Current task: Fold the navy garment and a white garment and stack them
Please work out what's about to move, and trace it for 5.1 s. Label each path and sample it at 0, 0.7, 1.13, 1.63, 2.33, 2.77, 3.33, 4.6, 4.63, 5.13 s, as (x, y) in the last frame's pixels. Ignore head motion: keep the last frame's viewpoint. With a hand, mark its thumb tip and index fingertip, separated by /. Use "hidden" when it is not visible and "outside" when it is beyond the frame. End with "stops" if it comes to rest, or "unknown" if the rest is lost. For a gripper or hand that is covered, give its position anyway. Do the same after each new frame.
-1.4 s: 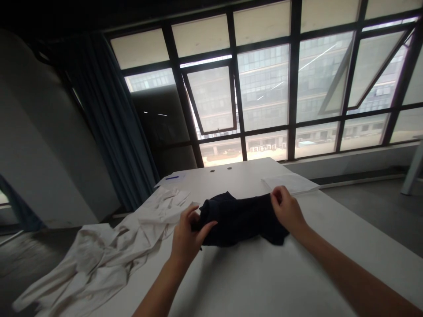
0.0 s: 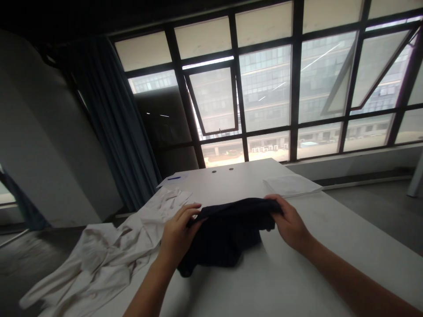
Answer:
navy polo shirt: (226, 231) (214, 229) (239, 240) (251, 232) (259, 254) (260, 245) (261, 229) (261, 218) stops
left hand: (200, 219)/(200, 214) (184, 206)/(182, 200) (166, 204)/(162, 196) (128, 201)/(117, 197) (203, 250)/(203, 229) (226, 288)/(224, 241) (224, 248)/(221, 230) (209, 236)/(217, 233) (211, 240)/(220, 237) (219, 239)/(223, 239)
right hand: (268, 207)/(262, 200) (263, 210)/(256, 207) (283, 217)/(284, 212) (336, 179)/(328, 169) (273, 227)/(269, 216) (258, 248)/(257, 229) (252, 239)/(252, 243) (265, 220)/(266, 224) (265, 220)/(265, 224) (268, 222)/(269, 222)

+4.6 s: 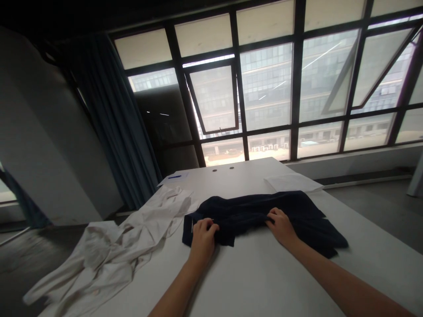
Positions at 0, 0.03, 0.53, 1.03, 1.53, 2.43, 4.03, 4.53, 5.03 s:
navy polo shirt: (263, 217) (263, 217) (263, 215) (258, 220) (259, 234) (255, 246) hidden (255, 247) (253, 247)
left hand: (211, 234)/(219, 231) (213, 238)/(222, 235) (221, 236)/(225, 236) (214, 224)/(221, 234) (247, 275)/(247, 244) (236, 259)/(231, 249) unknown
right hand: (267, 218)/(267, 222) (267, 218)/(267, 222) (269, 220)/(271, 221) (272, 218)/(273, 218) (283, 230)/(287, 225) (276, 238)/(270, 223) unknown

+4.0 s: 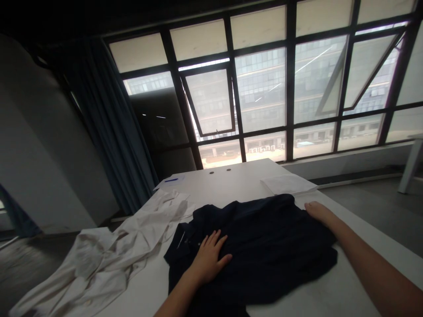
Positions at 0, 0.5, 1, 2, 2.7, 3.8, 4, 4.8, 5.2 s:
navy polo shirt: hidden (251, 249) (249, 249) (236, 241) (235, 242) (255, 256) (266, 249) (298, 245) (298, 245)

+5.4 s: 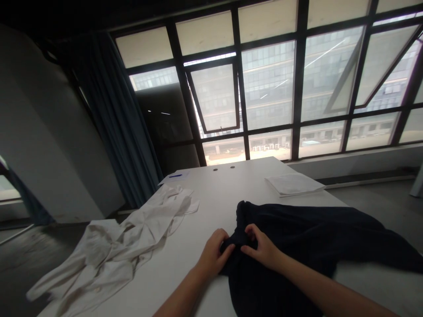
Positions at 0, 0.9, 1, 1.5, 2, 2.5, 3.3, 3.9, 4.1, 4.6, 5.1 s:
left hand: (232, 245)/(230, 245) (230, 245)/(227, 248) (229, 243)/(226, 246) (226, 243)/(229, 242) (220, 241)/(222, 240) (219, 239)/(223, 241) (221, 239)/(228, 236) (226, 239)/(226, 245) (227, 241)/(223, 246) (225, 236)/(222, 245) (225, 235)/(224, 240)
right hand: (243, 246)/(245, 234) (249, 245)/(251, 249) (249, 242)/(251, 248) (260, 238)/(259, 239) (259, 237)/(254, 235) (251, 253)/(238, 239) (254, 235)/(248, 231) (255, 228)/(251, 229) (253, 230)/(249, 230) (253, 231)/(248, 229) (253, 227)/(253, 225)

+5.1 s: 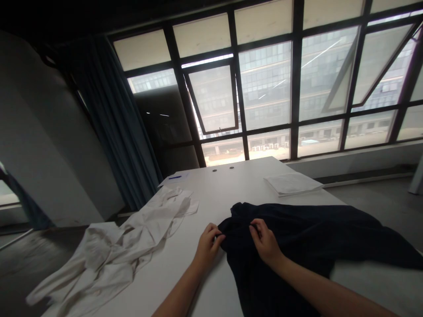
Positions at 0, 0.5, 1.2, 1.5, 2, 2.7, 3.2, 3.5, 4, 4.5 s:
left hand: (224, 235)/(223, 240) (226, 244)/(232, 237) (234, 250)/(238, 247) (232, 245)/(230, 236) (236, 249)/(234, 251) (237, 257)/(237, 236) (216, 233)/(215, 245) (224, 232)/(222, 231) (220, 247)/(220, 222) (215, 243)/(216, 234)
right hand: (252, 227)/(251, 225) (257, 222)/(256, 219) (244, 249)/(240, 242) (245, 244)/(242, 246) (244, 248)/(244, 245) (247, 260)/(235, 246) (252, 229)/(251, 223) (244, 245)/(236, 232) (244, 261)/(231, 244) (243, 274)/(230, 249)

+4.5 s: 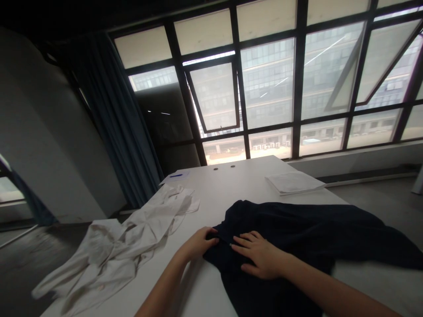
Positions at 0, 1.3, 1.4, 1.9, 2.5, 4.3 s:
navy polo shirt: (301, 244) (301, 243) (299, 242) (276, 241) (267, 241) (254, 250)
left hand: (217, 240)/(218, 232) (223, 233)/(219, 226) (221, 234)/(222, 228) (197, 226)/(202, 224) (211, 234)/(211, 221) (205, 234)/(200, 229)
right hand: (245, 272)/(232, 247) (250, 279)/(237, 249) (249, 279)/(237, 250) (257, 257)/(251, 232) (255, 259)/(249, 238) (302, 206)/(306, 205)

